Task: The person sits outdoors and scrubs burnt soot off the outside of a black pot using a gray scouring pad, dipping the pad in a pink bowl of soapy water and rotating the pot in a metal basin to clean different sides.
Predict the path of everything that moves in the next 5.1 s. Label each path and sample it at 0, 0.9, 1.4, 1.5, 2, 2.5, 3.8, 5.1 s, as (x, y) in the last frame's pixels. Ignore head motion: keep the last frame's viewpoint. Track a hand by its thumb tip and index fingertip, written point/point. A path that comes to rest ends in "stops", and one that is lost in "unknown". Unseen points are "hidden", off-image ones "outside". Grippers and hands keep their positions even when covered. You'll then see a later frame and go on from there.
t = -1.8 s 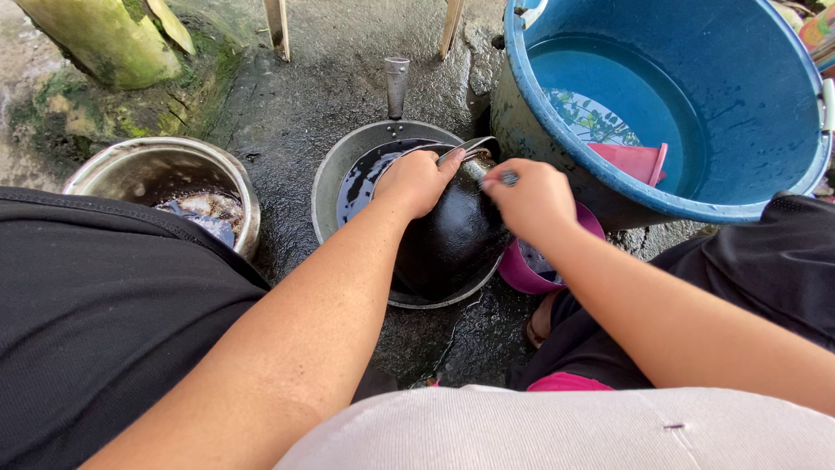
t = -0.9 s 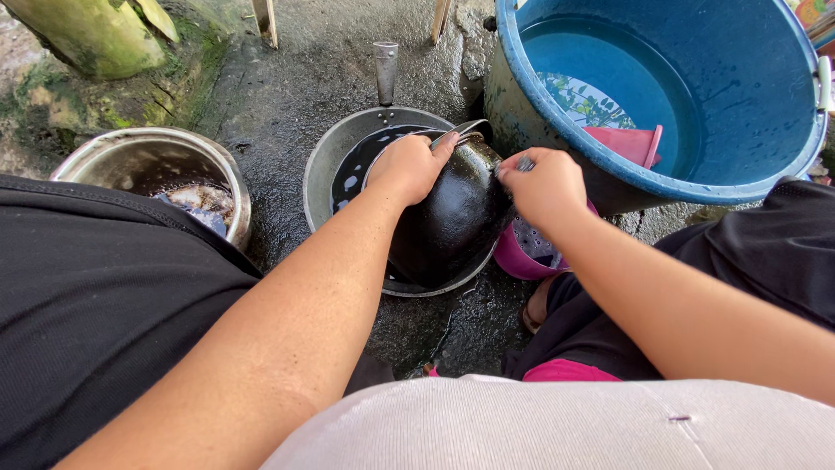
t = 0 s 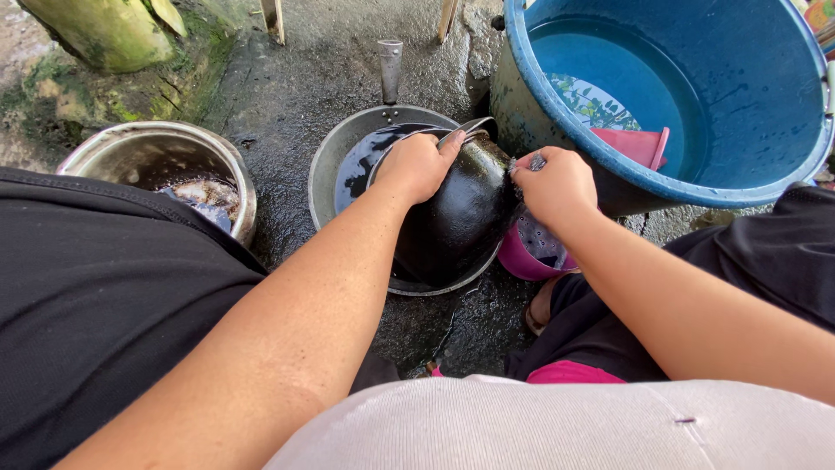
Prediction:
gray scouring pad: (526, 170) (508, 177) (528, 172) (519, 172) (519, 176) (535, 174) (529, 179) (525, 184)
left hand: (461, 132)/(436, 155) (461, 134)/(438, 155) (472, 156)/(448, 165) (471, 156)/(445, 167) (471, 157)/(447, 165) (476, 158)/(450, 165) (478, 160)/(453, 164) (474, 158)/(447, 168)

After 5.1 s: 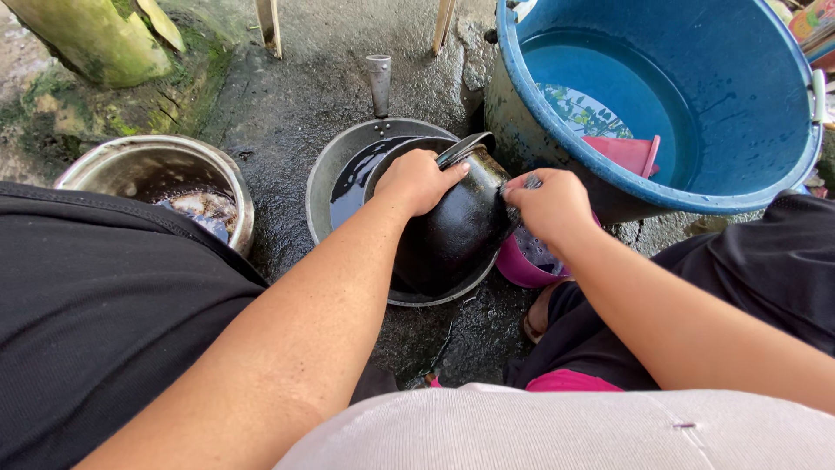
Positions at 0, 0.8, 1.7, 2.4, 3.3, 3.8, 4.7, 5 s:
gray scouring pad: (521, 192) (531, 191) (514, 194) (510, 189) (521, 198) (528, 184) (494, 178) (513, 165)
right hand: (517, 193)/(518, 192) (517, 197)/(518, 196) (506, 195)/(510, 190) (504, 192)/(509, 188) (515, 196)/(517, 194) (512, 194)/(513, 194) (498, 181)/(502, 176) (501, 176)/(504, 174)

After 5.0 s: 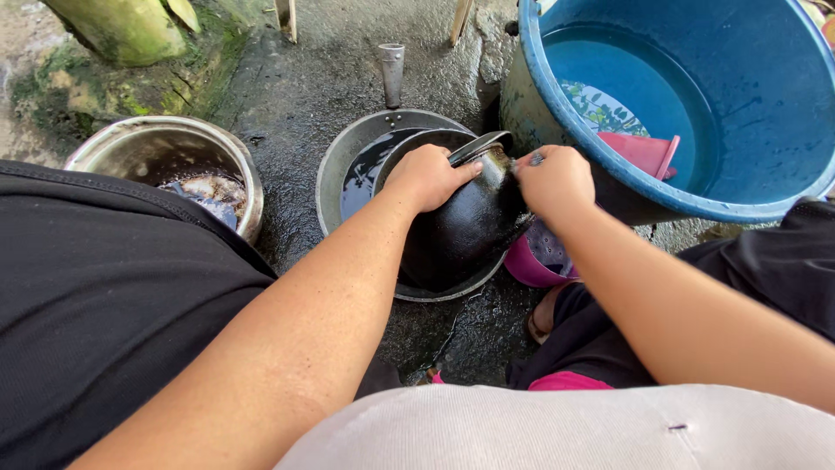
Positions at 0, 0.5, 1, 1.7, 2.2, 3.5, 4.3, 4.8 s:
gray scouring pad: (527, 164) (501, 165) (519, 147) (541, 175) (521, 186) (507, 176) (523, 165) (530, 155)
right hand: (515, 175)/(517, 173) (495, 163)/(500, 159) (501, 160)/(506, 159) (523, 180)/(523, 179) (517, 186)/(521, 185) (504, 180)/(509, 178) (512, 168)/(516, 167) (511, 162)/(512, 161)

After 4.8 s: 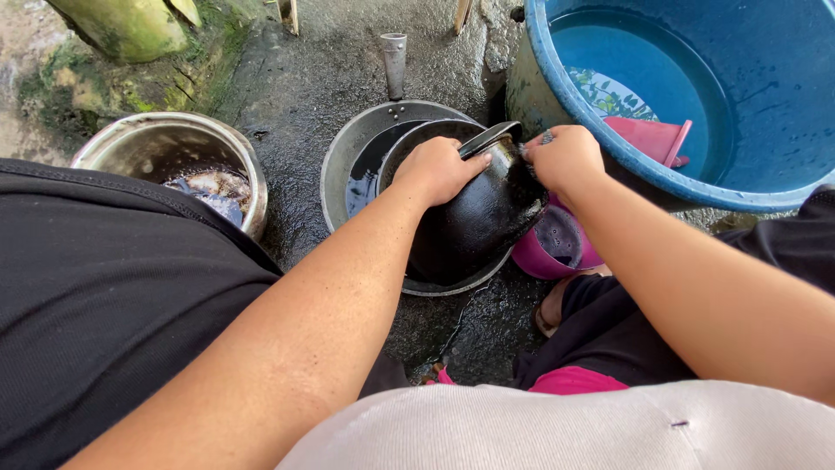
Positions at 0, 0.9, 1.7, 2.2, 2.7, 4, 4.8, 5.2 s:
gray scouring pad: (536, 145) (535, 148) (545, 160) (541, 189) (545, 173) (525, 163) (537, 172) (539, 171)
left hand: (488, 161)/(464, 165) (491, 158)/(460, 167) (485, 155)/(463, 164) (483, 155)/(462, 164) (482, 155)/(459, 165) (471, 131)/(436, 172) (487, 137)/(455, 170) (489, 138)/(458, 169)
right hand: (517, 152)/(517, 151) (516, 153)/(521, 153) (522, 166)/(524, 168) (532, 185)/(534, 185) (528, 180)/(531, 179) (513, 172)/(517, 167) (517, 171)/(518, 169) (520, 174)/(523, 172)

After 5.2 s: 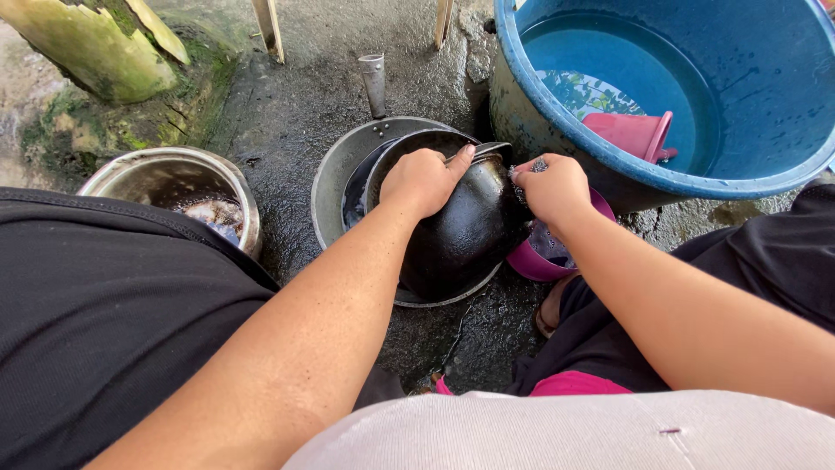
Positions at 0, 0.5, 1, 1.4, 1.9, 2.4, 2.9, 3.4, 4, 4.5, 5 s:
gray scouring pad: (526, 175) (509, 177) (519, 173) (532, 174) (510, 188) (538, 189) (570, 213) (547, 225) (550, 225) (553, 226) (504, 173)
left hand: (472, 147)/(446, 180) (470, 147)/(443, 183) (474, 148)/(446, 181) (472, 147)/(447, 179) (470, 147)/(444, 180) (470, 144)/(447, 174) (469, 144)/(446, 175) (465, 153)/(442, 190) (466, 158)/(441, 198) (461, 145)/(436, 176) (463, 140)/(438, 169)
right hand: (508, 180)/(510, 177) (502, 178)/(508, 176) (504, 179)/(509, 177) (511, 179)/(517, 181) (509, 187)/(514, 184) (518, 189)/(520, 188) (550, 187)/(562, 198) (529, 235)/(540, 212) (509, 253)/(523, 256) (535, 226)/(528, 223) (485, 186)/(500, 154)

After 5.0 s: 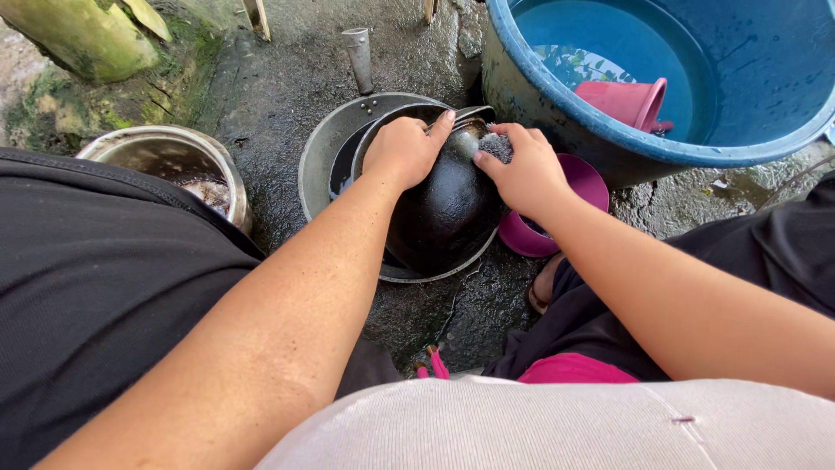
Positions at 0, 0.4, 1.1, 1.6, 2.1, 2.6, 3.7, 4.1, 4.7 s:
gray scouring pad: (494, 148) (499, 142) (478, 144) (455, 153) (496, 131) (461, 154) (515, 147) (513, 146) (519, 161)
left hand: (452, 114)/(428, 146) (457, 119)/(434, 153) (455, 121)/(434, 155) (453, 121)/(432, 154) (451, 120)/(433, 154) (448, 120)/(431, 154) (453, 123)/(433, 153) (453, 120)/(431, 153) (404, 161)/(393, 177)
right hand: (475, 161)/(490, 128) (482, 151)/(488, 131) (466, 151)/(477, 127) (455, 155)/(456, 119) (477, 152)/(475, 150) (463, 152)/(465, 120) (499, 140)/(498, 151) (505, 131)/(506, 150) (501, 106)/(502, 133)

